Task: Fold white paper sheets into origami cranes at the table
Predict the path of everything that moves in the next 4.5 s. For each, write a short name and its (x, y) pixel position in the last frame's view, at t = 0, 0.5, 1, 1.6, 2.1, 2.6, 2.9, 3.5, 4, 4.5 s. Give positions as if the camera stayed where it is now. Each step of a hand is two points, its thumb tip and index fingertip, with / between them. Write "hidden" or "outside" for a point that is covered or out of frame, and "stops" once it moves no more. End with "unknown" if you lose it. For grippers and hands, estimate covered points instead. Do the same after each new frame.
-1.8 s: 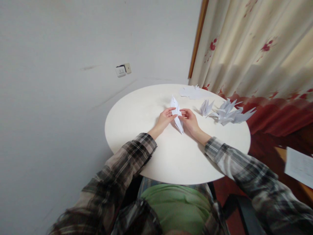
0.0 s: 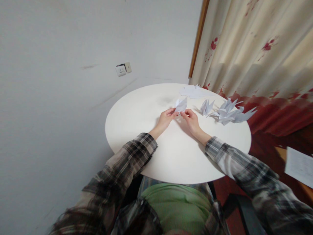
left hand: (179, 112)/(179, 111) (178, 111)/(177, 113) (177, 112)/(174, 106) (177, 113)/(176, 108) (177, 115)/(174, 111) (178, 115)/(175, 110) (178, 114)/(178, 115) stops
right hand: (180, 112)/(181, 114) (180, 113)/(183, 113) (179, 114)/(184, 109) (178, 115)/(182, 114) (178, 116)/(182, 115) (178, 116)/(182, 115) (178, 115)/(181, 115) (176, 118)/(179, 116) stops

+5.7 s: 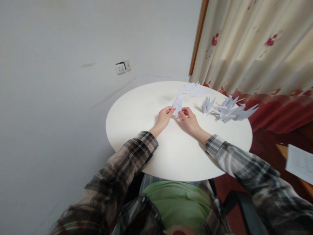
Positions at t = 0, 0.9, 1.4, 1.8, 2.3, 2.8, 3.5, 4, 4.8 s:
partly folded white paper crane: (177, 106) (181, 110) (180, 111) (180, 112) (178, 112) (178, 110) (178, 110) (175, 108) (179, 104)
left hand: (176, 108)/(175, 112) (179, 112)/(178, 107) (179, 111)/(178, 107) (179, 112)/(178, 110) (178, 113)/(177, 113) (178, 110)/(177, 111) (177, 110)/(176, 110) (173, 107)/(169, 102) (178, 110)/(177, 113)

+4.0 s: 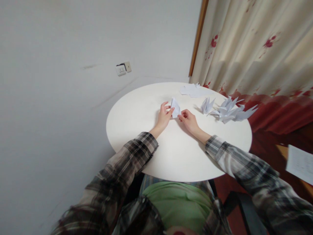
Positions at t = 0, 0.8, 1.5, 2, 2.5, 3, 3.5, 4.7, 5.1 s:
left hand: (173, 108)/(169, 103) (178, 111)/(177, 114) (177, 114)/(175, 114) (176, 113)/(172, 111) (176, 111)/(174, 112) (178, 113)/(175, 115) (179, 112)/(179, 111) (178, 109)/(177, 112) (177, 109)/(175, 114)

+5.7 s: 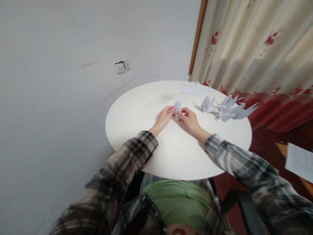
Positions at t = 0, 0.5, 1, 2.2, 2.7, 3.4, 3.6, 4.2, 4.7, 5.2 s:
left hand: (176, 108)/(176, 109) (179, 109)/(179, 110) (181, 113)/(178, 109) (177, 111)/(176, 113) stops
right hand: (178, 112)/(178, 113) (174, 117)/(178, 114) (177, 114)/(180, 112) stops

